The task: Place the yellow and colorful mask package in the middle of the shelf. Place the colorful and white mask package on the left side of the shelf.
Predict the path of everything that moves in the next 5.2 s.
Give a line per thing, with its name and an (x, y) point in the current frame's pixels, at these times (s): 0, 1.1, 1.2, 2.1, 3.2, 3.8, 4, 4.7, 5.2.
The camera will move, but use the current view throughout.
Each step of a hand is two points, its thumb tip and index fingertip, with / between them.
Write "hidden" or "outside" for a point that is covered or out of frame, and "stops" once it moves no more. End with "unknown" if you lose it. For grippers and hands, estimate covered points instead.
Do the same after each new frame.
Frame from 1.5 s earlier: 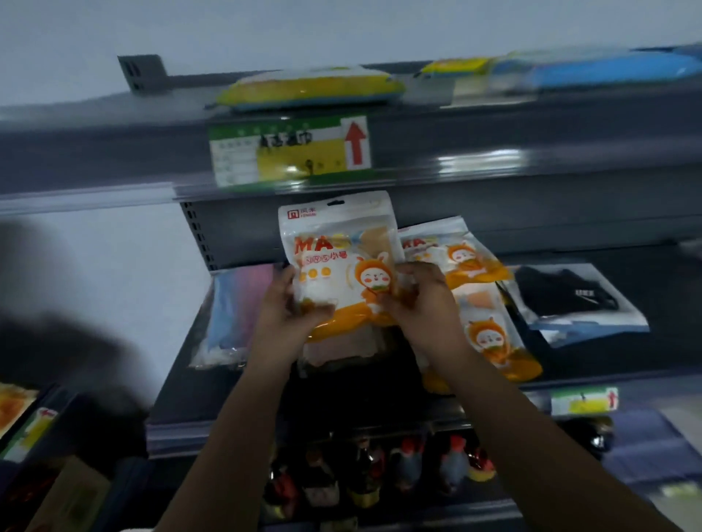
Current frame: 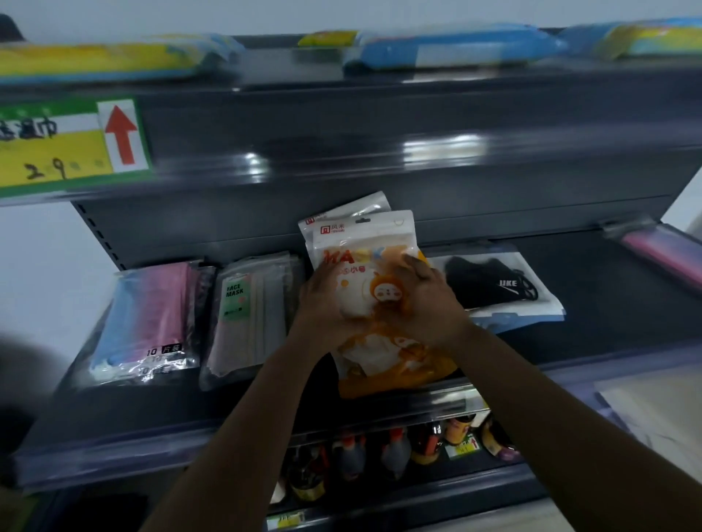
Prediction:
yellow cartoon mask package: (367, 274) (362, 238) (359, 242) (367, 243) stops
pink and purple mask package: (664, 250) (664, 250) (664, 250) (664, 250) (695, 255) outside outside outside (667, 283)
white mask package with green label: hidden hidden hidden hidden hidden (688, 262) (675, 277) (666, 266) (636, 316)
left hand: (374, 323)/(341, 255) (392, 268)/(387, 229) (417, 266)/(414, 231) outside outside/(666, 261) (697, 283)/(662, 268) (675, 296)/(648, 292) (661, 286)/(651, 287) (627, 386)/(628, 390)
right hand: (374, 308)/(387, 249) (406, 280)/(415, 249) (434, 273)/(445, 247) outside outside outside outside outside (698, 301)/(690, 278)

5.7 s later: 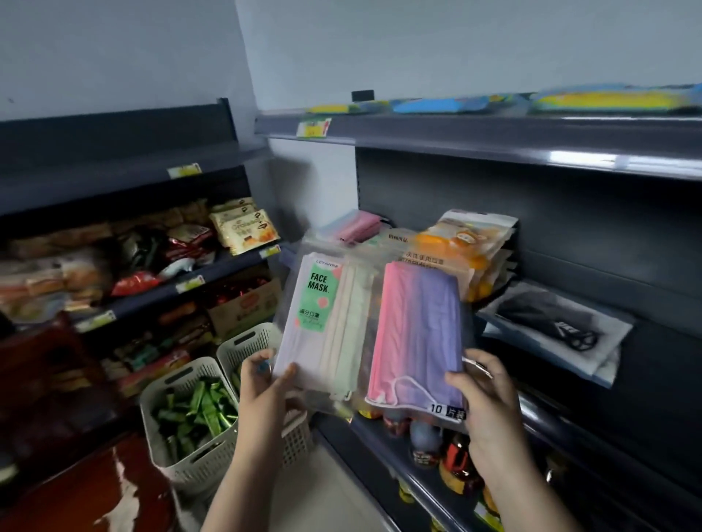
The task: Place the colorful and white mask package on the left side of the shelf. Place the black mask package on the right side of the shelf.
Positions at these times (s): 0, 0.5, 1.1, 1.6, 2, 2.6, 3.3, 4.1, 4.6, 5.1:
pink and purple mask package: (418, 335) (381, 271) (399, 216) (394, 224) (359, 227) (353, 229) (357, 224) stops
white mask package with green label: (326, 324) (320, 273) (350, 243) (368, 245) (381, 247) stops
stack of black mask packages: (554, 326) (554, 326) (554, 326) (554, 326) (554, 326) (554, 326) (554, 326) (552, 323) (562, 334) (590, 334)
left hand: (293, 367)/(280, 356) (292, 301)/(287, 290) (325, 253)/(320, 245) (335, 237)/(332, 235) (323, 225)/(326, 222) (323, 221)/(323, 211) (402, 262)/(414, 249) (516, 330)/(521, 308) (547, 333)/(544, 308) (575, 322)/(551, 294)
right hand: (441, 376)/(456, 355) (395, 291)/(403, 276) (396, 229)/(403, 218) (378, 228)/(386, 222) (347, 237)/(352, 227) (337, 229)/(354, 217) (409, 265)/(432, 250) (545, 351)/(582, 348) (596, 338)/(610, 338) (625, 341)/(646, 335)

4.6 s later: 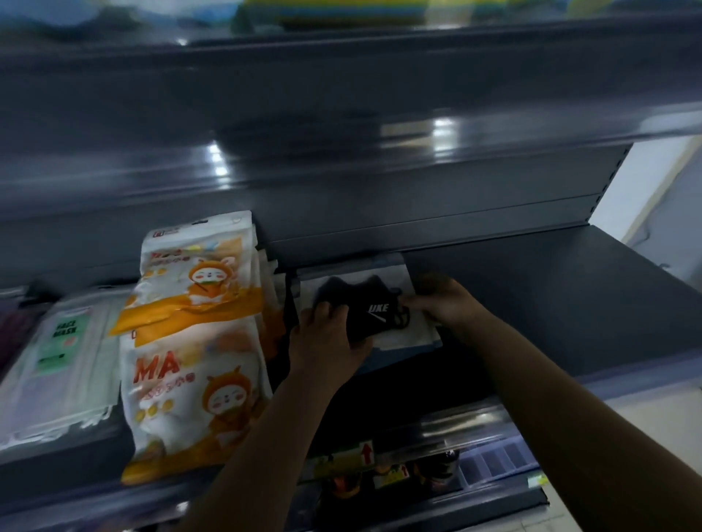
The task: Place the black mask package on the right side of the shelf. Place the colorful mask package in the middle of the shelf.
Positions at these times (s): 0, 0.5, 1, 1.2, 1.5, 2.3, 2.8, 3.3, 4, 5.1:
stack of black mask packages: (360, 307) (385, 292) (474, 272) (493, 273) (517, 286) (514, 283) (542, 271) (557, 261) (563, 266) hidden
left hand: (370, 332)/(344, 301) (386, 305)/(342, 285) (456, 311)/(422, 275) (482, 312)/(443, 267) (509, 300)/(468, 250) (517, 328)/(479, 275) (534, 320)/(498, 266) (541, 292)/(504, 260) (546, 278)/(504, 286) (69, 531)/outside
right hand: (401, 304)/(404, 293) (421, 294)/(423, 275) (526, 305)/(537, 258) (546, 305)/(555, 251) (564, 295)/(587, 218) (551, 316)/(559, 250) (580, 306)/(592, 250) (588, 283)/(598, 256) (570, 311)/(553, 260) (127, 504)/(91, 430)

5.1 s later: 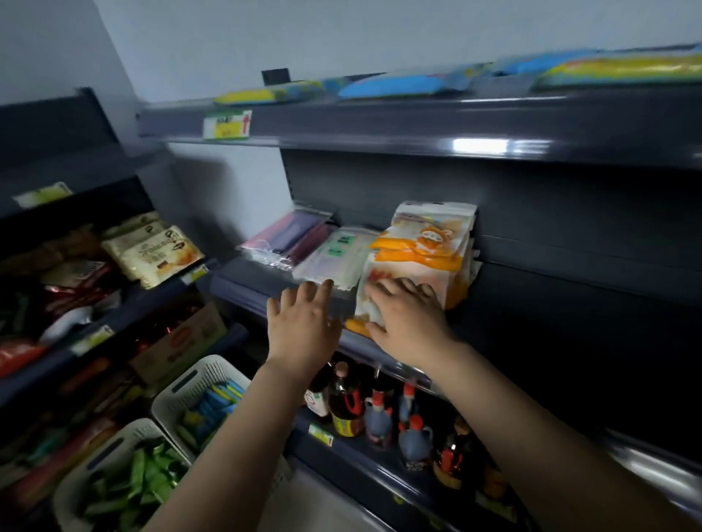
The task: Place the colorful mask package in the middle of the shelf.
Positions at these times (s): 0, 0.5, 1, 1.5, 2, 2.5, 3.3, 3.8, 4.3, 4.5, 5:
pink and purple mask package: (285, 234) (285, 234) (298, 238) (312, 248) (309, 246) (312, 223) (504, 300) (595, 302) (620, 294) (619, 312) (606, 307)
stack of blue and pink mask packages: (294, 250) (294, 250) (291, 246) (298, 249) (294, 246) (295, 220) (487, 295) (584, 296) (615, 290) (622, 306) (616, 299)
left hand: (339, 312)/(326, 273) (287, 290)/(281, 260) (265, 250)/(257, 230) (263, 237)/(261, 239) (258, 240)/(258, 226) (255, 231)/(250, 191) (433, 324)/(427, 251) (540, 327)/(518, 245) (591, 328)/(555, 261) (615, 325)/(573, 252) (624, 273)/(572, 207)
right hand: (362, 316)/(360, 277) (307, 294)/(316, 267) (282, 253)/(297, 236) (278, 237)/(317, 231) (274, 239)/(291, 245) (270, 231)/(290, 208) (455, 342)/(512, 301) (569, 343)/(638, 295) (616, 339)/(690, 285) (614, 343)/outside (644, 299)/outside

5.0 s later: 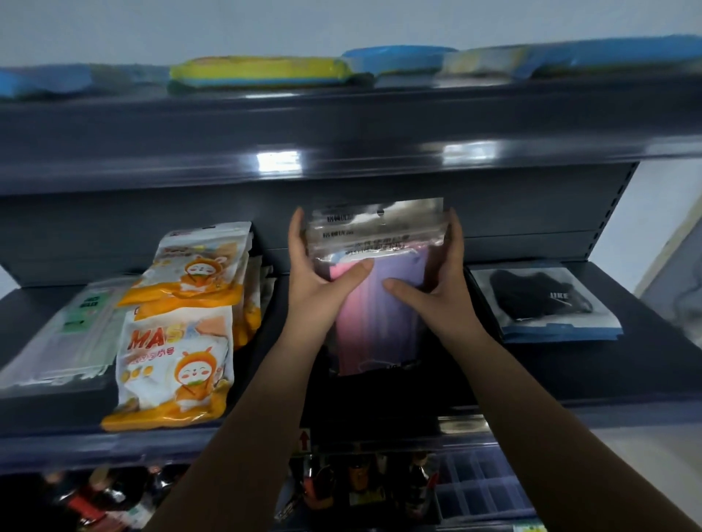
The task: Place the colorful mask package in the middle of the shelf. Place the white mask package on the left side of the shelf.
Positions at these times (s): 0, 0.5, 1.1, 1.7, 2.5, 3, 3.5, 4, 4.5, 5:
pink and purple mask package: (377, 291) (372, 288) (369, 286) (384, 312) (403, 283) stops
white mask package with green label: (71, 335) (71, 335) (71, 335) (71, 335) (71, 335) (71, 335) (69, 327) (59, 323) (86, 314) (59, 319)
stack of blue and pink mask packages: (377, 285) (373, 286) (370, 285) (387, 312) hidden hidden hidden hidden hidden hidden
stack of white mask packages: hidden hidden hidden hidden hidden hidden (58, 333) (47, 330) (73, 322) (47, 332)
left hand: (365, 266)/(310, 213) (374, 311)/(322, 262) (372, 318)/(336, 282) (374, 311)/(353, 308) (295, 317)/(277, 293) (61, 385)/(32, 359) (14, 366)/(19, 352) (16, 336)/(20, 340) (43, 330)/(43, 323) (21, 340)/(19, 325)
right hand: (386, 285)/(439, 214) (382, 324)/(421, 257) (384, 337)/(406, 281) (387, 365)/(404, 290) (342, 352)/(336, 284) (106, 382)/(111, 327) (37, 378)/(71, 338) (50, 344)/(74, 318) (64, 331)/(117, 308) (43, 336)/(83, 327)

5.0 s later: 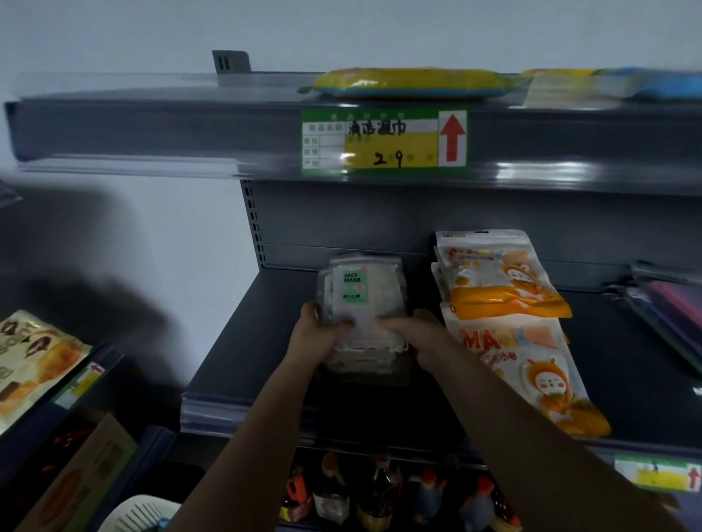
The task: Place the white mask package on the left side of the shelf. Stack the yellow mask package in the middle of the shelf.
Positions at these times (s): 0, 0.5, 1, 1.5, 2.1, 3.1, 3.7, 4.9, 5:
yellow cartoon mask package: (530, 373) (530, 373) (530, 373) (530, 373) (530, 373) (530, 373) (530, 373) (563, 397) (578, 408)
white mask package with green label: (365, 307) (356, 273) (360, 294) (361, 295) (357, 294) (347, 316) (354, 311) (379, 317) (379, 317)
stack of white mask packages: (363, 318) (352, 276) (360, 292) (361, 293) (357, 294) (347, 322) (354, 316) hidden hidden
left hand: (351, 324)/(328, 307) (348, 329)/(295, 260) (348, 304)/(289, 238) (355, 328)/(314, 268) (340, 329)/(315, 292) (331, 315)/(316, 323) (353, 316)/(340, 288) (527, 392)/(505, 352) (540, 405)/(515, 359)
right hand: (373, 323)/(385, 317) (374, 322)/(397, 269) (363, 307)/(427, 236) (364, 342)/(401, 268) (370, 340)/(396, 291) (329, 382)/(339, 310) (374, 349)/(387, 296) (586, 406)/(600, 356) (601, 421)/(614, 367)

